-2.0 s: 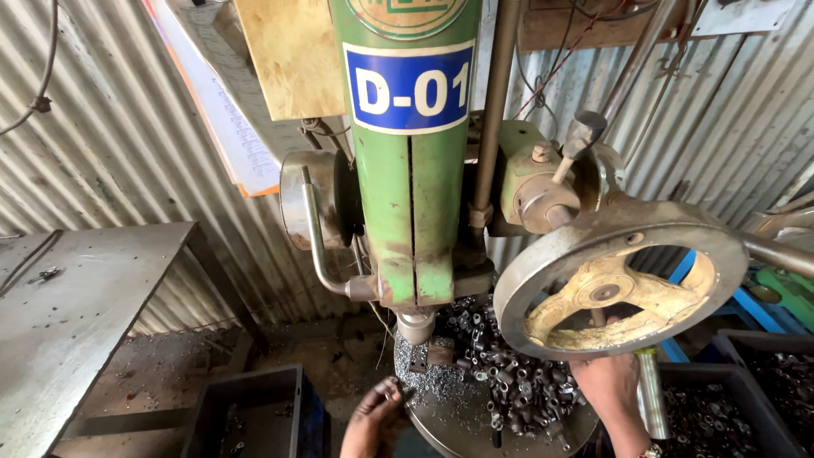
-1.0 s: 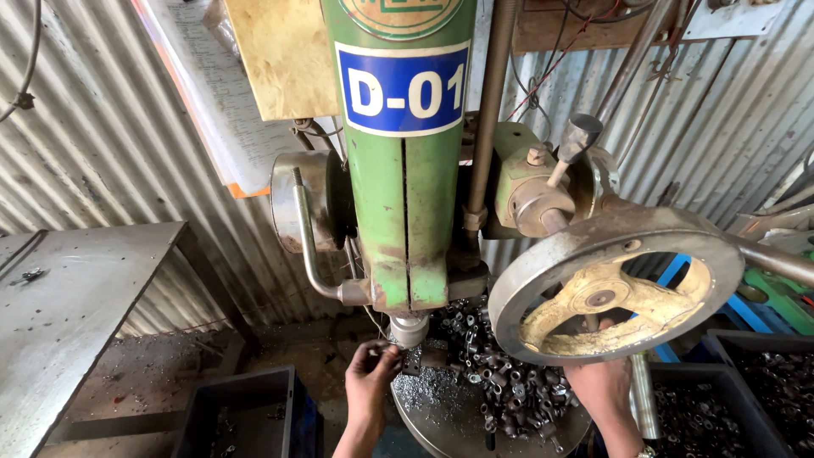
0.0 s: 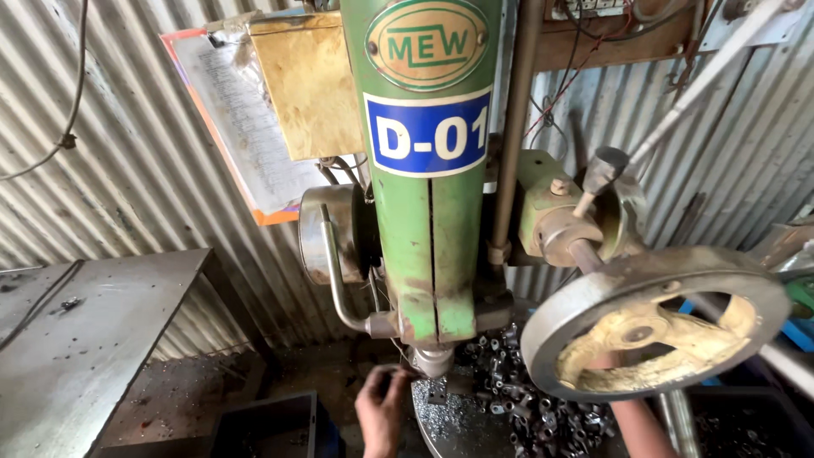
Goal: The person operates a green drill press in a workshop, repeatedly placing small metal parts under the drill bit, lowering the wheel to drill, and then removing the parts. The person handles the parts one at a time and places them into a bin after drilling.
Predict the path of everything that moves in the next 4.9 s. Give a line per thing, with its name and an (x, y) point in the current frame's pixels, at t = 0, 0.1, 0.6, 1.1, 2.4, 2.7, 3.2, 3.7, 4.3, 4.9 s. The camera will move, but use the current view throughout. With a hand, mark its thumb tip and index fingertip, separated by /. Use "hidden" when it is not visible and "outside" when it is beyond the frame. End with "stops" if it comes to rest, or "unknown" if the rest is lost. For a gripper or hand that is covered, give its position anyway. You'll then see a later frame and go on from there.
spoked steel drill feed handle: (618, 223) (621, 217) (615, 210) (635, 225) (619, 192) (614, 188) (620, 190) (619, 197) (623, 201) (630, 212)
small dark metal part: (392, 377) (384, 373) (412, 377) (414, 380) hidden hidden hidden hidden hidden hidden
small dark metal part: hidden hidden hidden hidden hidden hidden (479, 409) (493, 425) (412, 379) (445, 405)
left hand: (396, 369)/(398, 366) (379, 367)/(380, 379) (406, 358)/(411, 374) (414, 363)/(422, 367) (494, 451)/(485, 439) (512, 447)/(506, 424) (487, 437)/(484, 421) (506, 457)/(501, 437) (408, 388)/(407, 371) (429, 391)/(435, 387)
right hand: (570, 321)/(595, 306) (582, 356)/(606, 343) (591, 381)/(617, 363) (544, 276)/(570, 255) (595, 371)/(619, 372) (595, 368)/(624, 373) (597, 369)/(622, 370) (600, 376)/(618, 344) (602, 369)/(619, 343) (600, 373)/(630, 336)

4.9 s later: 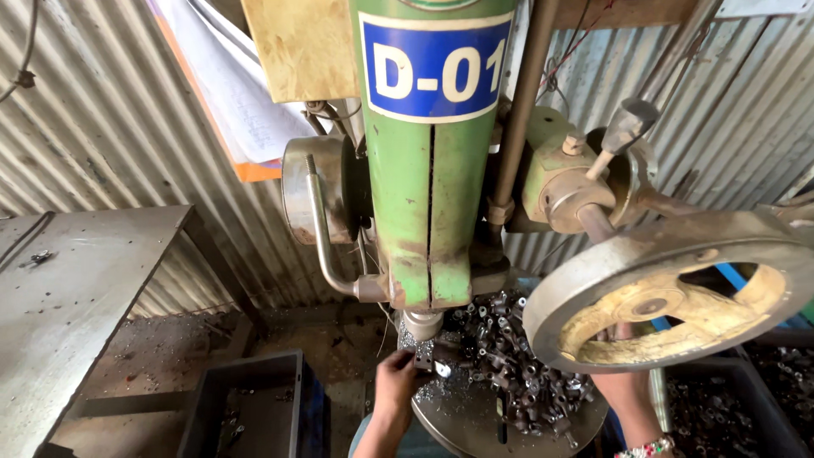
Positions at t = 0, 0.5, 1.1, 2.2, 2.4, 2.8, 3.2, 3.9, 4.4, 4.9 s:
spoked steel drill feed handle: (628, 184) (633, 192) (643, 200) (648, 198) (642, 191) (631, 185) (620, 178) (634, 195) (644, 197) (651, 174)
small dark metal part: (430, 368) (386, 344) (388, 346) (395, 343) (395, 342) (362, 333) (395, 344) (402, 350) (401, 349) (299, 386)
left hand: (414, 354)/(420, 350) (389, 333)/(388, 336) (394, 332)/(394, 337) (400, 327)/(399, 331) (402, 327)/(404, 330) (357, 324)/(361, 327) (385, 324)/(395, 335) (400, 328)/(405, 343) (403, 330)/(408, 343) (313, 391)/(308, 398)
right hand: (582, 342)/(615, 308) (581, 340)/(613, 310) (586, 338)/(617, 311) (543, 265)/(572, 242) (538, 237)/(560, 208) (571, 327)/(599, 295) (573, 344)/(594, 321) (581, 342)/(609, 321) (527, 237)/(560, 211) (592, 346)/(619, 332)

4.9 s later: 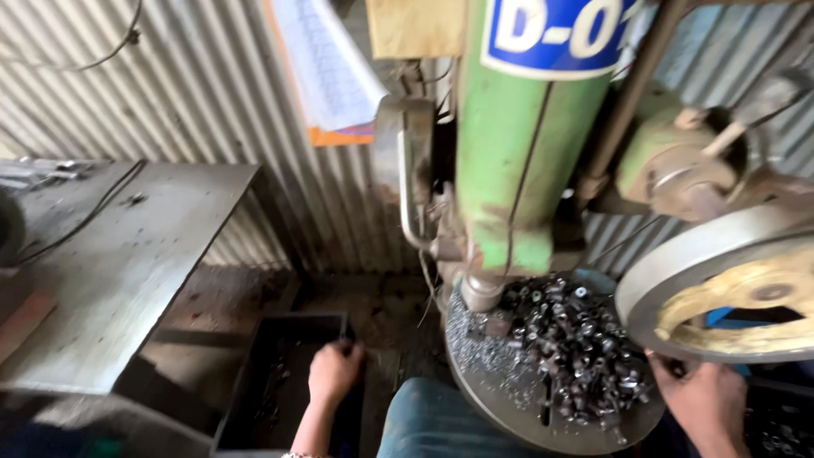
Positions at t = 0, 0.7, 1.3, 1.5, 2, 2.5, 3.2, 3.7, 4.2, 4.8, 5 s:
spoked steel drill feed handle: (753, 172) (739, 164) (718, 153) (724, 152) (729, 171) (743, 176) (736, 178) (722, 167) (746, 185) (745, 170) (747, 164)
small dark metal part: hidden hidden (532, 355) (524, 356) (441, 319) (449, 308) (441, 310) (439, 309) (449, 320) (381, 321) hidden
left hand: (359, 351)/(354, 356) (496, 387)/(496, 371) (534, 382)/(546, 359) (528, 390)/(537, 369) (437, 316)/(437, 308) (450, 310)/(455, 307) (439, 307)/(441, 307) (444, 301)/(442, 312) (455, 300)/(459, 314) (380, 315)/(376, 319) (331, 359)/(319, 369)
right hand: (652, 349)/(686, 340) (643, 341)/(663, 329) (634, 342)/(647, 338) (636, 343)/(656, 334) (633, 333)/(682, 317) (635, 338)/(677, 313) (619, 286)/(653, 269) (634, 342)/(668, 329) (600, 254)/(651, 231) (669, 359)/(686, 331) (655, 356)/(682, 353)

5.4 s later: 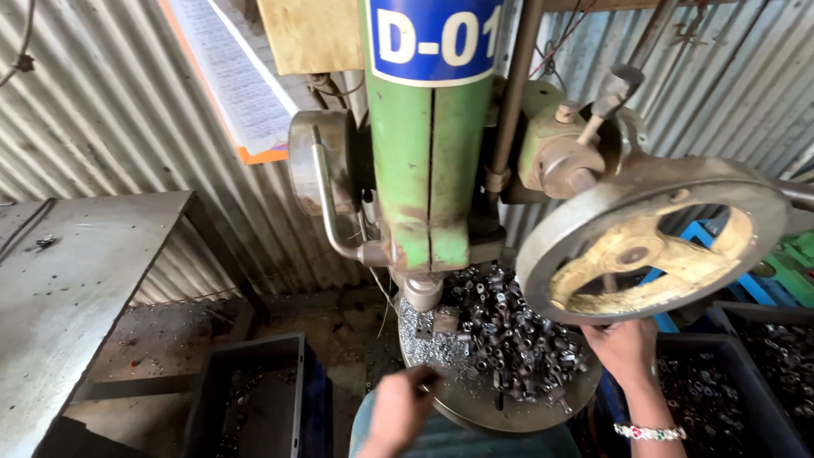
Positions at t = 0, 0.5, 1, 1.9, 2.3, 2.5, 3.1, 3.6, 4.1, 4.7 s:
spoked steel drill feed handle: (626, 150) (613, 146) (622, 156) (641, 159) (635, 144) (621, 137) (641, 156) (656, 149) (633, 159) (653, 139)
small dark metal part: hidden (435, 374) (393, 321) (400, 312) (375, 313) (391, 319) (399, 327) (404, 329) (394, 316) hidden
left hand: (431, 386)/(426, 381) (445, 378)/(434, 368) (399, 323)/(395, 313) (403, 312)/(405, 311) (374, 306)/(377, 320) (384, 304)/(387, 317) (395, 305)/(401, 316) (409, 308)/(412, 323) (370, 300)/(380, 308) (350, 366)/(346, 362)
right hand: (577, 314)/(601, 278) (571, 316)/(592, 310) (574, 316)/(596, 292) (520, 217)/(552, 216) (563, 303)/(592, 301) (566, 314)/(595, 312) (577, 316)/(603, 294) (545, 268)/(589, 241) (558, 280)/(590, 268) (578, 307)/(605, 316)

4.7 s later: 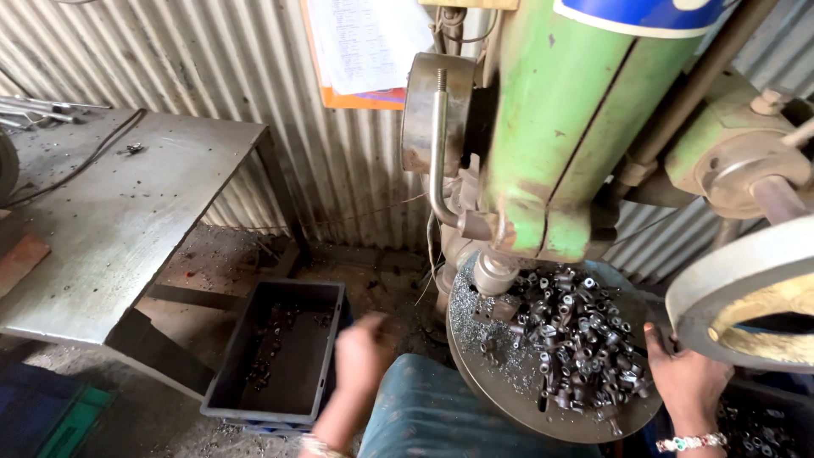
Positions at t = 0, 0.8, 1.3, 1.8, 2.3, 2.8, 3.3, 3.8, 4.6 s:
spoked steel drill feed handle: (801, 159) (791, 160) (784, 166) (798, 174) (800, 187) (780, 175) (764, 165) (766, 168) (787, 195)
small dark metal part: hidden (436, 302) (445, 287) (444, 290) (448, 292) (449, 291) (429, 276) (450, 288) (454, 300)
left hand: (393, 329)/(389, 323) (435, 289)/(435, 298) (447, 268)/(445, 289) (447, 276)/(445, 289) (457, 281)/(454, 295) (455, 288)/(456, 287) (429, 266)/(428, 275) (444, 271)/(435, 293) (458, 278)/(466, 289)
right hand: (645, 327)/(675, 345) (644, 325)/(669, 318) (644, 329)/(677, 314) (647, 339)/(682, 328) (616, 280)/(667, 266) (622, 271)/(677, 255) (642, 341)/(659, 327) (640, 330)/(684, 308) (613, 224)/(645, 226)

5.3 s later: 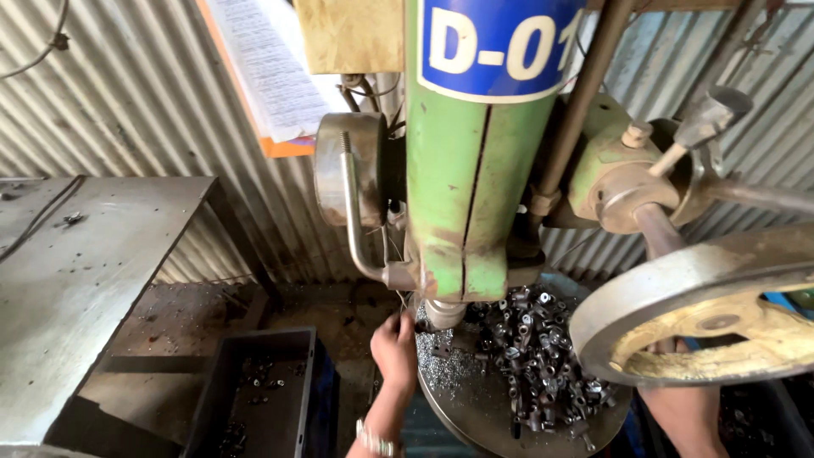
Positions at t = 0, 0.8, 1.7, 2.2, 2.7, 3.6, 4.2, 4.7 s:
spoked steel drill feed handle: (693, 181) (685, 175) (680, 171) (687, 177) (704, 191) (680, 167) (684, 181) (694, 184)
small dark metal part: hidden hidden (405, 333) (407, 326) (414, 326) (361, 304) (416, 329) (418, 322)
left hand: (402, 314)/(407, 320) (514, 420)/(504, 401) (414, 340)/(405, 331) (406, 324)/(412, 319) (419, 326)/(422, 323) (354, 299)/(359, 311) (420, 312)/(418, 329) (426, 305)/(434, 312)
right hand: (640, 360)/(657, 342) (622, 340)/(645, 319) (618, 337)/(641, 303) (617, 344)/(643, 325) (572, 286)/(610, 270) (603, 350)/(623, 340) (601, 342)/(634, 313) (557, 233)/(602, 220)

